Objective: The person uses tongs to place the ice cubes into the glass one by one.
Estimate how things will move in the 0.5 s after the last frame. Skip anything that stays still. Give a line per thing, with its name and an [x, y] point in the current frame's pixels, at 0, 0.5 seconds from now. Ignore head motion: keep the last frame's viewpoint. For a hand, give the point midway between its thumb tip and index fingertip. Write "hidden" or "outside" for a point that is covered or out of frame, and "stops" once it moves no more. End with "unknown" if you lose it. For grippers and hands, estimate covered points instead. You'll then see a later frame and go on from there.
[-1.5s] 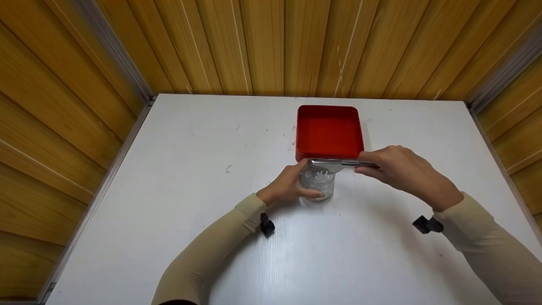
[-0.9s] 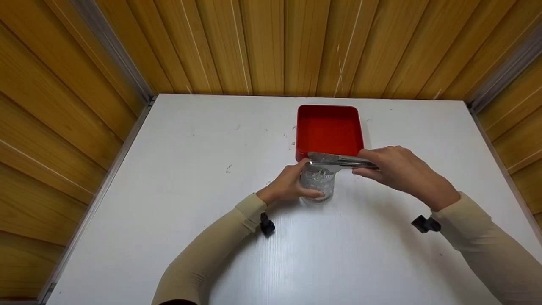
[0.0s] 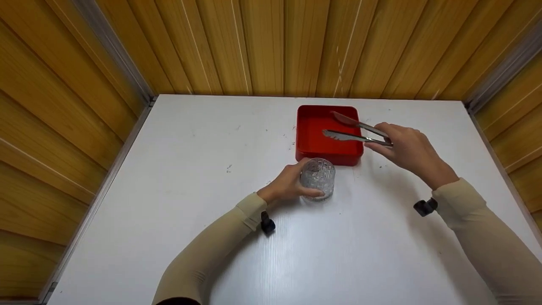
metal tongs: [368, 135] [383, 122]
right hand: [375, 144] [392, 132]

